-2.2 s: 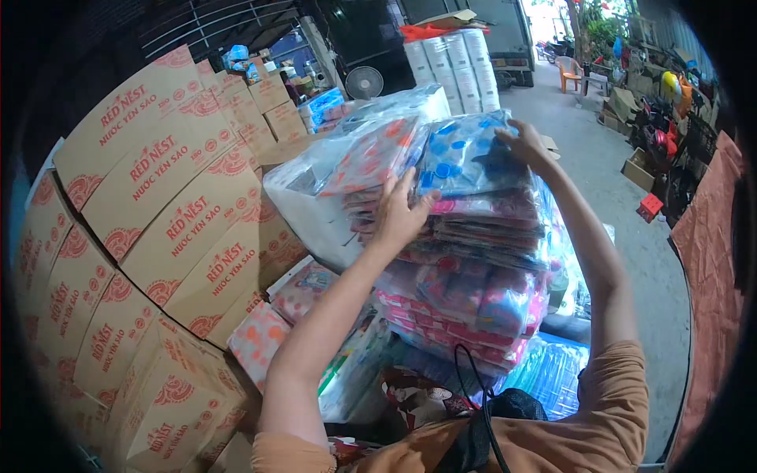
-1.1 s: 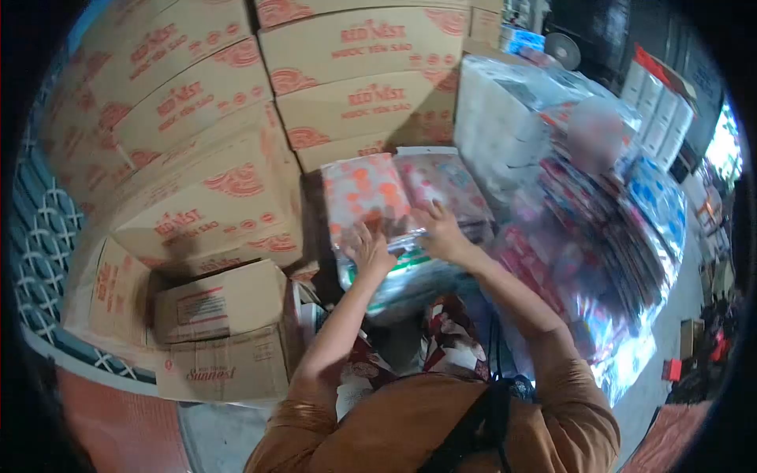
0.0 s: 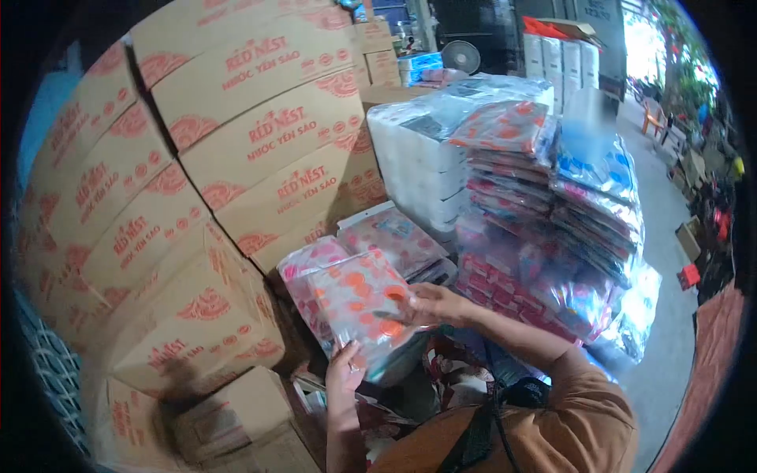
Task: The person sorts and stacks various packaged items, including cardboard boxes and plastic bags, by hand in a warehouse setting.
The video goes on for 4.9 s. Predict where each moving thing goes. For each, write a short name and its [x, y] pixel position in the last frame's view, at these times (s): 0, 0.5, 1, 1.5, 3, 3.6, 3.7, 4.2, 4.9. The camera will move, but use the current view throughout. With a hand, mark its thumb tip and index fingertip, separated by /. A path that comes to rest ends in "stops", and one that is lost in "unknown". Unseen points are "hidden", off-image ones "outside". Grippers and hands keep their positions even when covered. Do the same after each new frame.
orange dotted plastic packet: [363, 300] [469, 91] [509, 120] [515, 122] [506, 123] stops
pink dotted packet with blue label: [393, 239] [393, 239] [393, 239] [393, 239] [396, 175] [605, 121] [604, 147] [588, 150] [588, 150]
pink dotted plastic packet: [307, 272] [307, 272] [307, 272] [307, 272] [307, 272] [307, 272] [307, 272] [307, 272] [321, 291]
left hand: [353, 343]/[347, 328] [401, 110]/[406, 110] [479, 151]/[464, 134] [420, 207]/[411, 190] [380, 190]/[373, 169] [565, 127]/[554, 106] [574, 147]/[568, 130] [564, 174]/[560, 151] [362, 317]/[346, 291]
right hand: [412, 305]/[406, 294] [507, 115]/[501, 94] [528, 124]/[534, 120] [465, 140]/[466, 119] [429, 197]/[427, 186] [633, 131]/[632, 129] [628, 147]/[627, 146] [600, 141]/[615, 115] [384, 317]/[373, 297]

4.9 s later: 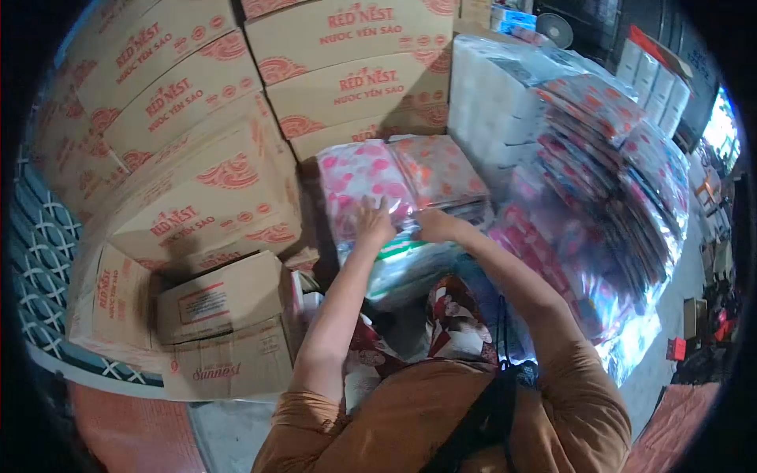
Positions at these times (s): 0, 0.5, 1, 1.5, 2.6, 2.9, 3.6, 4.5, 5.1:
pink dotted plastic packet: [363, 186] [358, 179] [375, 163] [570, 60] [673, 166] [668, 159] [661, 164] stops
pink dotted plastic packet: hidden hidden hidden [370, 179] [370, 179] [370, 179] [370, 179] [361, 168] [498, 28]
left hand: [392, 228]/[385, 196] [368, 235]/[355, 206] [361, 180]/[359, 165] [568, 42]/[564, 10] [657, 167]/[654, 143] [649, 172]/[648, 153] [447, 131]/[447, 108] [368, 192]/[372, 187] outside
right hand: [415, 235]/[410, 211] [386, 219]/[379, 210] [402, 189]/[399, 185] [579, 91]/[555, 92] [670, 163]/[683, 152] [651, 172]/[657, 164] [456, 155]/[454, 124] [379, 194]/[378, 193] [550, 23]/[544, 13]

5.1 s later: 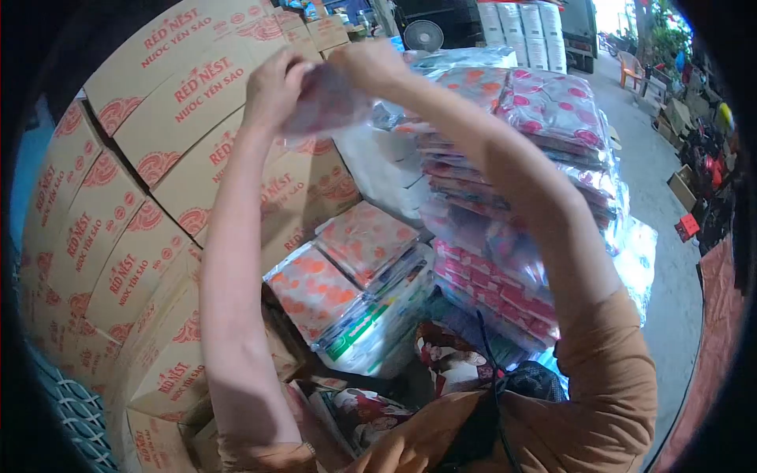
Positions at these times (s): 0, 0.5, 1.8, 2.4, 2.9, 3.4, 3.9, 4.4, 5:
pink dotted plastic packet: [325, 102] [453, 90] stops
orange dotted plastic packet: [365, 241] [365, 241] [359, 238] [354, 239] [403, 140] [577, 59] [551, 99] [545, 102] [545, 102]
orange dotted plastic packet: hidden hidden hidden hidden [444, 253] [444, 253] [444, 253] [444, 253] [328, 262]
left hand: [307, 67]/[303, 63] [426, 117]/[431, 110] [362, 284]/[358, 267] [345, 258]/[346, 248] [349, 104]/[352, 102] [532, 28]/[550, 21] [492, 133]/[502, 104] [428, 239]/[424, 228] [341, 331]/[316, 300]
right hand: [350, 74]/[341, 67] [457, 120]/[458, 110] [367, 284]/[359, 269] [364, 253]/[361, 248] [417, 109]/[419, 102] [583, 52]/[578, 27] [538, 125]/[539, 120] [437, 238]/[425, 221] [369, 286]/[355, 275]

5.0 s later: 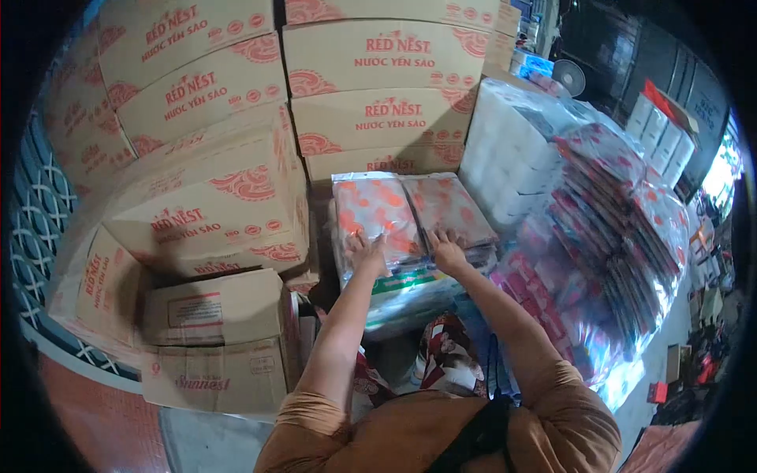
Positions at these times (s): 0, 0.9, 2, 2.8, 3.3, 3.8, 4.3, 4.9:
orange dotted plastic packet: [451, 210] [458, 225] [605, 61] [542, 106] stops
orange dotted plastic packet: [374, 216] [374, 216] [374, 216] [374, 216] [378, 211] [385, 209] [415, 192] [553, 60]
left hand: [388, 276]/[382, 233] [426, 261]/[426, 255] [538, 62]/[526, 49] [500, 151]/[505, 135] [383, 266]/[381, 233] [364, 228]/[357, 222] [405, 200]/[411, 176] [509, 68]/[501, 48]
right hand: [437, 253]/[432, 234] [440, 279]/[435, 271] [592, 91]/[601, 82] [517, 133]/[525, 120] [405, 259]/[396, 243] [399, 242]/[396, 232] [441, 219]/[435, 224] [574, 93]/[580, 86]

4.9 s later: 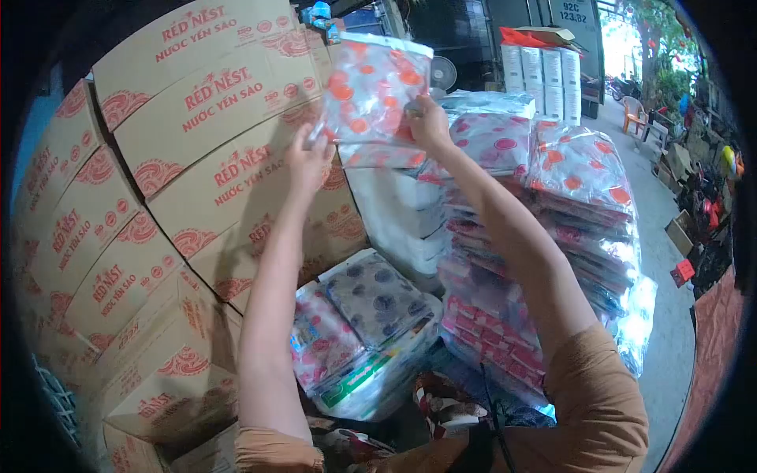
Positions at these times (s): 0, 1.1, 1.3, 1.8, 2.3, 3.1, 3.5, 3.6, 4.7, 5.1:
orange dotted plastic packet: [375, 92] [399, 142] stops
navy dotted plastic packet: [375, 297] [375, 297] [371, 297] [370, 296] [371, 302] [364, 307] [360, 292] [363, 293] [356, 298] [356, 281]
pink dotted packet with blue label: [319, 338] [319, 338] [319, 338] [319, 338] [304, 325] [303, 335] stops
left hand: [324, 143]/[310, 124] [342, 353]/[318, 330] [342, 363]/[318, 341] [342, 365]/[319, 342] [344, 364]/[320, 343] [364, 374]/[349, 361] [365, 366]/[346, 350] [366, 366]/[348, 350] [361, 370]/[344, 355] [354, 355]/[338, 337]
right hand: [409, 114]/[413, 100] [389, 306]/[390, 293] [390, 314]/[394, 296] [393, 317]/[403, 287] [396, 310]/[397, 303] [397, 328]/[388, 313] [409, 323]/[406, 293] [410, 322]/[408, 291] [404, 327]/[399, 300] [403, 312]/[398, 282]

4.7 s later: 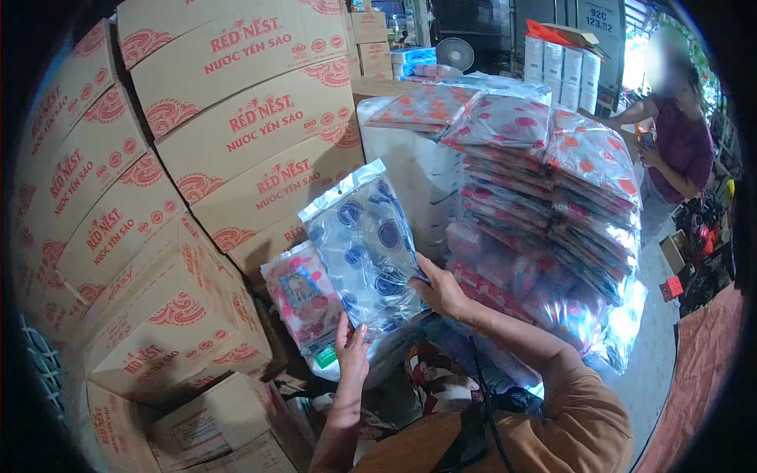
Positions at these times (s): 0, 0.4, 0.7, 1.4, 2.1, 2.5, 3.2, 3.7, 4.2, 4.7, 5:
navy dotted plastic packet: [364, 253] [367, 236] [383, 102] [437, 100] [442, 101] [442, 101] [442, 101] [442, 101] [442, 101] [442, 101] hidden
pink dotted packet with blue label: [302, 294] [302, 294] [302, 294] [302, 294] [307, 287] [307, 289] [306, 289] [308, 291] [337, 302] [346, 121] [438, 73]
left hand: [364, 327]/[346, 311] [359, 310]/[344, 291] [352, 192]/[339, 175] [365, 252]/[364, 245] [345, 292]/[343, 287] [329, 312]/[326, 305] [313, 314]/[310, 308] [289, 334]/[286, 334] [313, 334]/[305, 323] [297, 222]/[291, 208] [347, 237]/[342, 224]
right hand: [415, 283]/[413, 255] [415, 268]/[413, 237] [435, 131]/[453, 93] [467, 91]/[480, 90] [367, 320]/[353, 299] [360, 316]/[354, 309] [362, 310]/[359, 306] [360, 307]/[351, 304] [367, 298]/[365, 289] [392, 134]/[394, 103] [455, 79]/[463, 68]

